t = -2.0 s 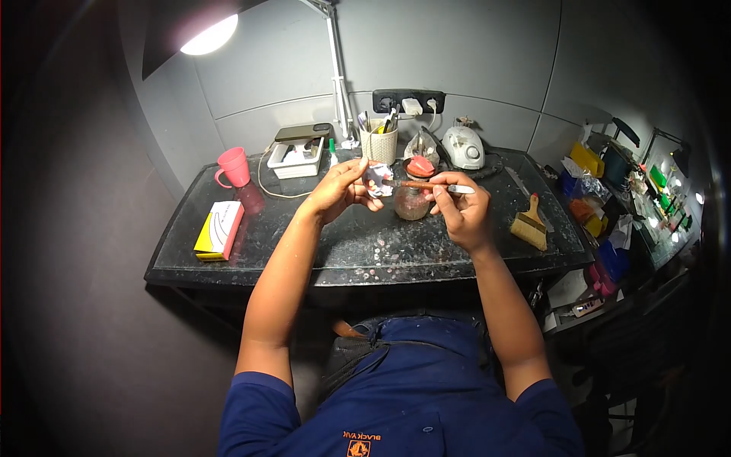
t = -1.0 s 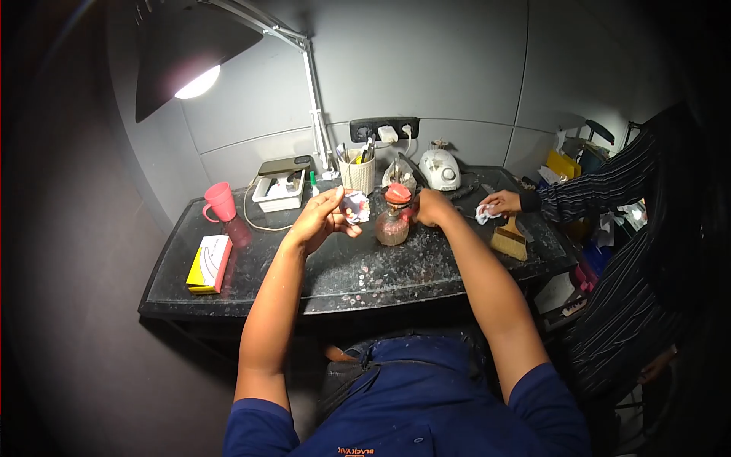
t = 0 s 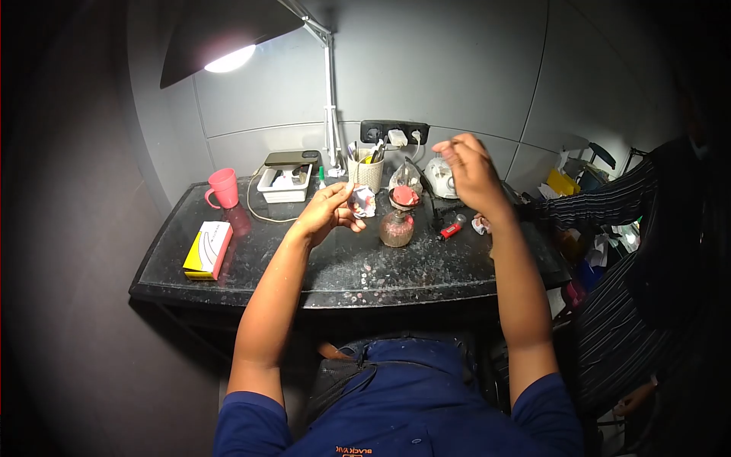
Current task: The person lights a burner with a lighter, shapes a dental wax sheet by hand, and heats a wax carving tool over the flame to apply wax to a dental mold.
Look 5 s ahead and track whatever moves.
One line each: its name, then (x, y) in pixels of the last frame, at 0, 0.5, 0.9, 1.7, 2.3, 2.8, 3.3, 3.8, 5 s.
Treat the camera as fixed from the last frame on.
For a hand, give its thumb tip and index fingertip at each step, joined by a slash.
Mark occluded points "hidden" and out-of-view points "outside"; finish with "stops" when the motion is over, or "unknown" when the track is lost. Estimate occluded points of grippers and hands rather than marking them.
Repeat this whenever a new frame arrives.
white dental mold: (363, 201) (354, 188) (352, 188) (363, 196) (365, 199) stops
wax carving tool with brown handle: hidden (460, 208) (440, 210) (441, 210) (438, 210) (445, 202) stops
left hand: (349, 183)/(364, 192) (340, 178)/(345, 171) (342, 181)/(345, 171) (363, 209)/(359, 171) (365, 217)/(363, 176) stops
right hand: (446, 147)/(442, 149) (480, 195)/(467, 200) (453, 202)/(450, 204) (445, 207)/(447, 205) (445, 210)/(439, 204) (456, 201)/(450, 199) (451, 202)/(445, 203) (450, 202)/(445, 204) (459, 201)/(450, 203)

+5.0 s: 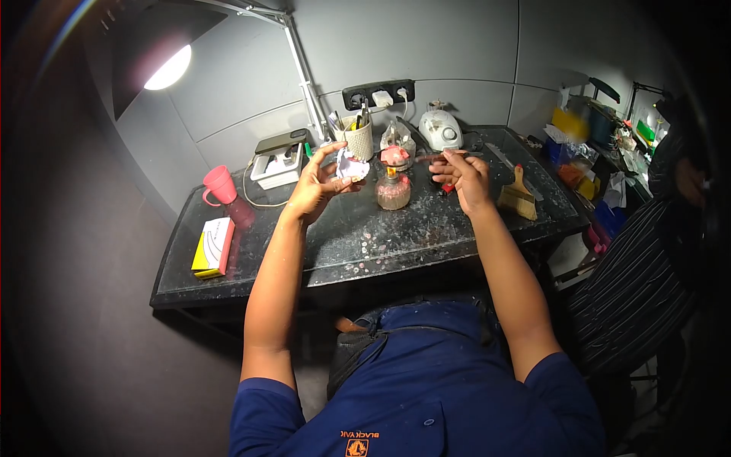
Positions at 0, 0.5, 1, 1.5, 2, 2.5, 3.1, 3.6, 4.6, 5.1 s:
white dental mold: (352, 167) (350, 168) (357, 186) (359, 188) (358, 187) (359, 186) (357, 181) stops
wax carving tool with brown handle: (435, 158) (433, 161) (429, 164) (407, 176) (409, 175) (410, 175) (437, 153) (435, 155) stops
left hand: (352, 181)/(344, 144) (354, 186)/(341, 149) (362, 209)/(358, 174) (364, 213)/(363, 176) (362, 210)/(362, 177) (363, 208)/(364, 175) (362, 202)/(361, 170) stops
right hand: (450, 151)/(442, 155) (441, 155)/(437, 159) (438, 157)/(433, 159) (415, 174)/(409, 170) (418, 173)/(412, 168) (419, 173)/(413, 168) (447, 151)/(441, 150) (442, 153)/(438, 153) stops

